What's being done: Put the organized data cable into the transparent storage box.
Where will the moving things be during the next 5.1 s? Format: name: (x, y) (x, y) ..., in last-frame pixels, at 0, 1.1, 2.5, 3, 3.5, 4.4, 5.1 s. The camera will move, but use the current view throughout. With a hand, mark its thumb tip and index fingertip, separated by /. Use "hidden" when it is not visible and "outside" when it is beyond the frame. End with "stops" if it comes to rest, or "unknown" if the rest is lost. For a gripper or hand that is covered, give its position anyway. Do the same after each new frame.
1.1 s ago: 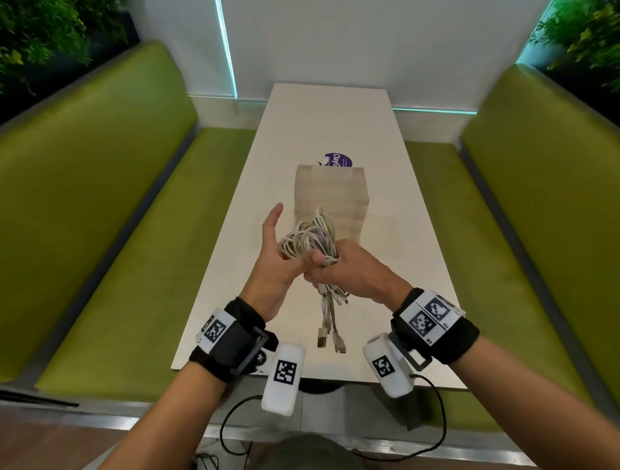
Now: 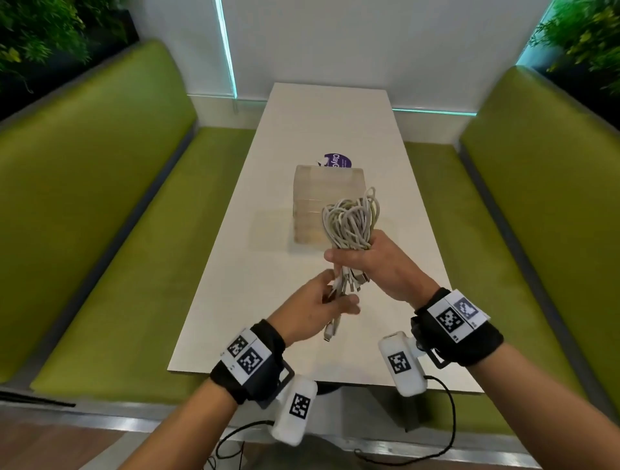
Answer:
bundle of white data cables: (349, 237) (352, 256) (266, 260) (274, 269) (286, 304) (296, 313) (323, 295)
transparent storage box with drawers: (326, 201) (326, 201) (329, 200) (326, 233) (332, 257) (335, 256) (338, 254)
clear drawer with yellow handle: hidden hidden hidden (313, 275) (313, 275) (329, 326) (333, 343)
left hand: (358, 298)/(351, 279) (326, 271)/(313, 237) (280, 243)/(268, 235) (294, 273)/(303, 238) (305, 310)/(324, 265) (312, 310)/(326, 264) (345, 282)/(335, 263)
right hand: (327, 255)/(335, 261) (328, 288)/(324, 277) (305, 202)/(308, 181) (341, 259)/(332, 236) (363, 279)/(355, 263) (332, 354)/(322, 335) (297, 332)/(297, 294)

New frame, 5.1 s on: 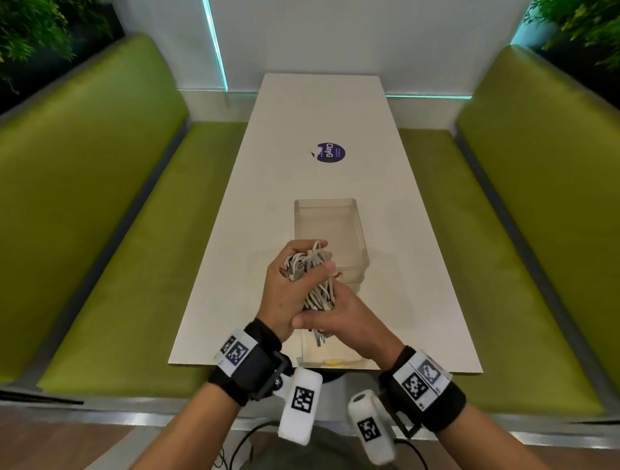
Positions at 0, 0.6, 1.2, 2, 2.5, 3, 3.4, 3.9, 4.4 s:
bundle of white data cables: (314, 281) (321, 303) (321, 302) (323, 305) (325, 305) (321, 302) (312, 293) stops
clear drawer with yellow handle: (331, 341) (331, 341) (331, 341) (331, 341) (331, 341) (326, 312) (325, 302) (324, 296) (321, 291)
left hand: (336, 269)/(326, 250) (329, 263)/(328, 228) (319, 268)/(327, 242) (315, 266)/(327, 241) (313, 267)/(326, 243) stops
right hand: (291, 320)/(290, 282) (346, 310)/(343, 306) (333, 314)/(347, 297) (317, 355)/(322, 313) (332, 360)/(319, 314) (336, 351)/(326, 316) (326, 332)/(324, 297) (326, 322)/(326, 309) (330, 319)/(325, 307)

